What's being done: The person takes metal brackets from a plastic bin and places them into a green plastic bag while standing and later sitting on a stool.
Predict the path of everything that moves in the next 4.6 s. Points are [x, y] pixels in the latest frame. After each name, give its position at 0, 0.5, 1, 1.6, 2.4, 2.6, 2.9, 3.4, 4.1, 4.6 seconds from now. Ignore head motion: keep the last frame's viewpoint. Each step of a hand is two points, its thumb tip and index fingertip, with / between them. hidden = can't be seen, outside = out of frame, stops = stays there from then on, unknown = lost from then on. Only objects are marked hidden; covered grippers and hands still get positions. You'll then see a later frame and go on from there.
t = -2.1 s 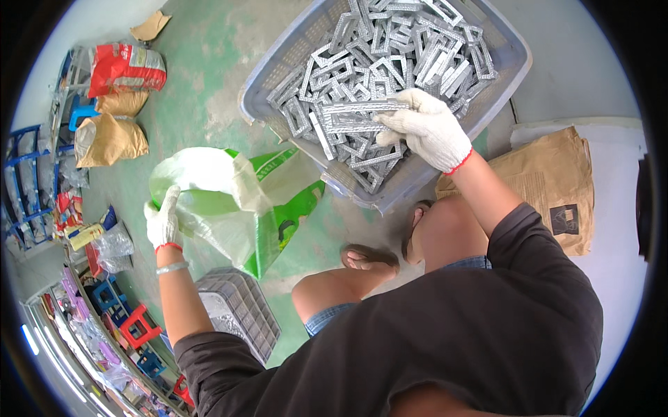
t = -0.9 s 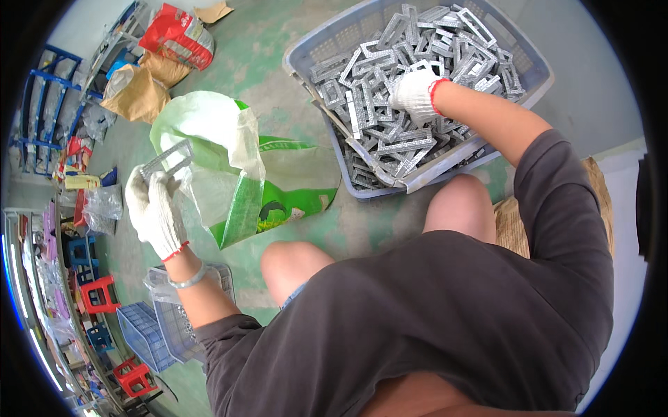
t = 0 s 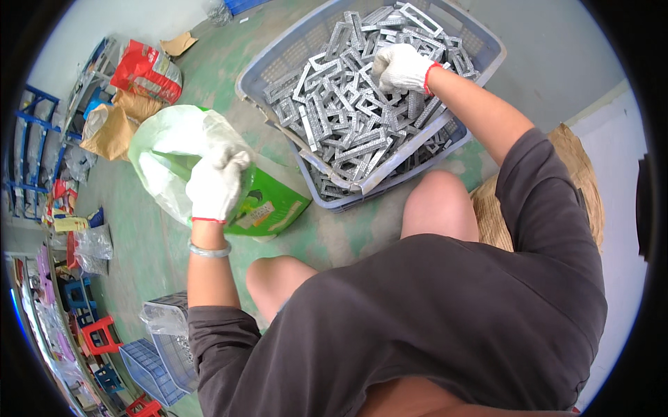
rectangular metal bracket: hidden [324, 102] [303, 100] [199, 174] hidden hidden hidden hidden hidden hidden
rectangular metal bracket: hidden hidden hidden hidden hidden hidden [401, 85] [315, 82] [315, 103] [311, 103]
rectangular metal bracket: hidden hidden hidden hidden hidden hidden [409, 94] [320, 97] [318, 117] [345, 84]
left hand: [242, 160]/[237, 160] [274, 96]/[303, 114] [292, 135]/[284, 103] [192, 190]/[177, 171] [269, 154]/[251, 134] [275, 158]/[258, 139] [281, 151]/[265, 130] [318, 122]/[311, 90] [291, 128]/[276, 87] [270, 110]/[281, 100]
right hand: [383, 87]/[377, 78] [367, 101]/[344, 71] [406, 135]/[393, 117] [396, 117]/[390, 106] [408, 115]/[387, 112] [411, 118]/[391, 113] [411, 85]/[394, 76] [352, 87]/[339, 70] [361, 104]/[336, 94] [376, 56]/[351, 65]

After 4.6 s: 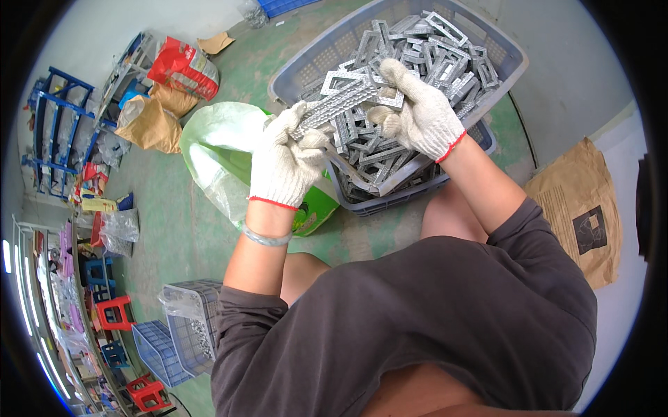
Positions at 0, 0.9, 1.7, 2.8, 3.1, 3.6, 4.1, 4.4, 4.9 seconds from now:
rectangular metal bracket: [365, 90] [343, 95] [319, 129] [295, 142] [287, 142] [281, 144] [240, 149] [219, 169] [210, 189]
left hand: [294, 112]/[305, 103] [247, 148]/[233, 136] [268, 103]/[316, 123] [245, 125]/[297, 129] [240, 129]/[293, 132] [235, 133]/[287, 134] [254, 172]/[242, 133] [255, 189]/[226, 147] [208, 192]/[246, 176]
right hand: [394, 64]/[371, 72] [377, 77]/[358, 88] [358, 81]/[330, 106] [322, 91]/[309, 102] [311, 85]/[303, 101] [302, 86]/[294, 98] [282, 120]/[258, 88] [261, 137]/[231, 101] [255, 125]/[252, 114]

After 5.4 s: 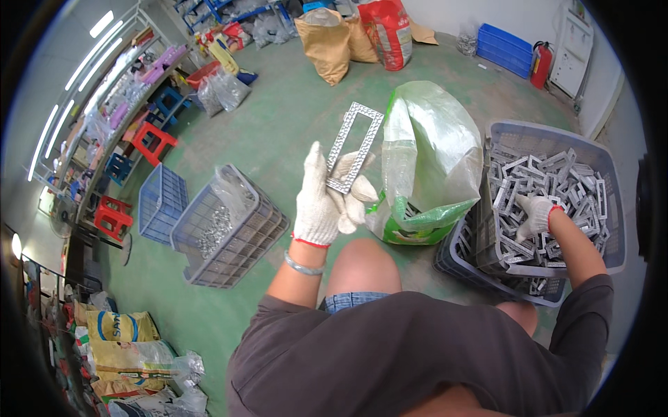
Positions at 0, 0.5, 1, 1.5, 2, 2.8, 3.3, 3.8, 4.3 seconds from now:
rectangular metal bracket: [354, 147] [349, 150] [333, 167] [264, 222] [318, 281] [309, 292] hidden hidden hidden
rectangular metal bracket: hidden hidden hidden hidden hidden [532, 197] [531, 196] [541, 205] [546, 217]
rectangular metal bracket: hidden hidden hidden hidden hidden hidden [545, 193] [562, 210] [569, 207]
left hand: [308, 149]/[369, 159] [302, 147]/[363, 163] [295, 166]/[346, 177] [253, 225]/[275, 222] [305, 275]/[319, 276] [287, 234]/[291, 240] [519, 183]/[513, 174] [525, 193]/[531, 181] [530, 197]/[547, 184]
right hand: [519, 243]/[521, 199] [512, 231]/[522, 205] [516, 220]/[524, 208] [521, 213]/[523, 203] [535, 210]/[535, 206] [547, 208]/[541, 202] [548, 223]/[545, 189] [551, 248]/[557, 200] [562, 236]/[569, 197]

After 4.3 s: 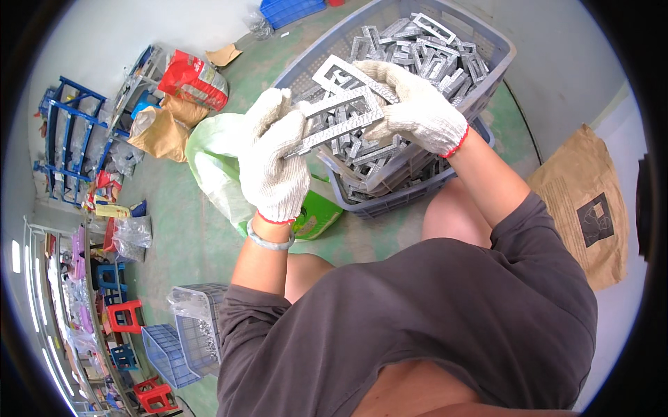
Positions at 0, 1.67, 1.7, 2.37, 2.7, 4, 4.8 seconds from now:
rectangular metal bracket: [355, 83] [295, 124] [292, 127] hidden hidden hidden hidden
rectangular metal bracket: hidden hidden hidden hidden hidden [308, 111] [251, 170]
left hand: [294, 131]/[290, 106] [282, 146]/[270, 113] [278, 150]/[265, 118] [259, 177]/[249, 163] [269, 172]/[260, 159] [291, 126]/[305, 120] [242, 172]/[247, 175]
right hand: [370, 114]/[352, 75] [416, 152]/[395, 133] [416, 151]/[398, 134] [362, 168]/[355, 139] [365, 169]/[360, 150] [327, 76]/[332, 110] [403, 152]/[399, 135]

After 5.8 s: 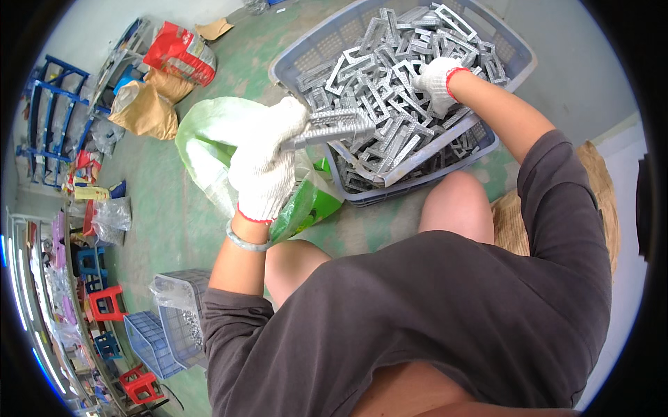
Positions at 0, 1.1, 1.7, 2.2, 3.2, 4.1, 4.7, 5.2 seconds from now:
green and white plastic bag: [232, 167] [283, 174] [284, 161] [278, 180] [280, 178] [277, 177] [259, 182] [266, 174]
rectangular metal bracket: hidden [394, 45] [427, 83] hidden hidden hidden hidden hidden
left hand: [299, 136]/[295, 114] [270, 187]/[265, 169] [298, 181]/[284, 167] [265, 191]/[261, 189] [269, 211]/[263, 201] [274, 193]/[255, 178] [261, 213]/[260, 215] [235, 183]/[230, 180]
right hand: [445, 109]/[427, 85] [415, 31]/[410, 32] [424, 71]/[428, 71] [355, 74]/[360, 69] [316, 174]/[318, 168] [310, 179]/[309, 176] [247, 181]/[234, 158] [260, 146]/[257, 145]

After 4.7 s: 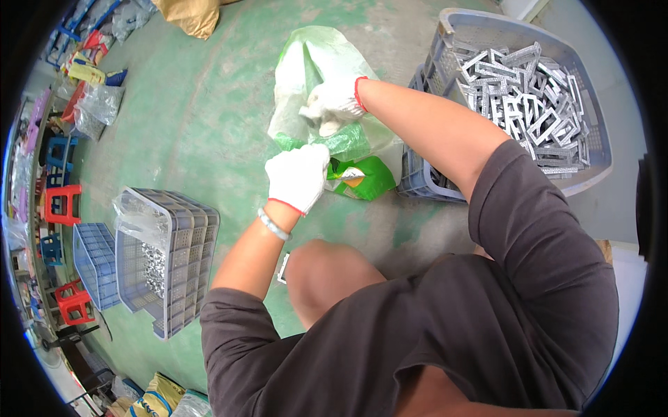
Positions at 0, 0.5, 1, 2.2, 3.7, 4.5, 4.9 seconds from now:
green and white plastic bag: [334, 120] [399, 117] [349, 115] [344, 68] [559, 89] stops
rectangular metal bracket: hidden hidden hidden hidden [568, 105] [547, 91] outside
left hand: [320, 160]/[316, 160] [343, 106]/[332, 98] [274, 105]/[264, 115] [229, 29]/[220, 43] [555, 98]/[548, 101] [539, 99]/[523, 60] outside
right hand: [312, 112]/[302, 78] [375, 79]/[365, 75] [411, 87]/[384, 61] [508, 52]/[492, 21] [591, 131]/[576, 104] [537, 150]/[521, 107] [530, 116]/[515, 93]

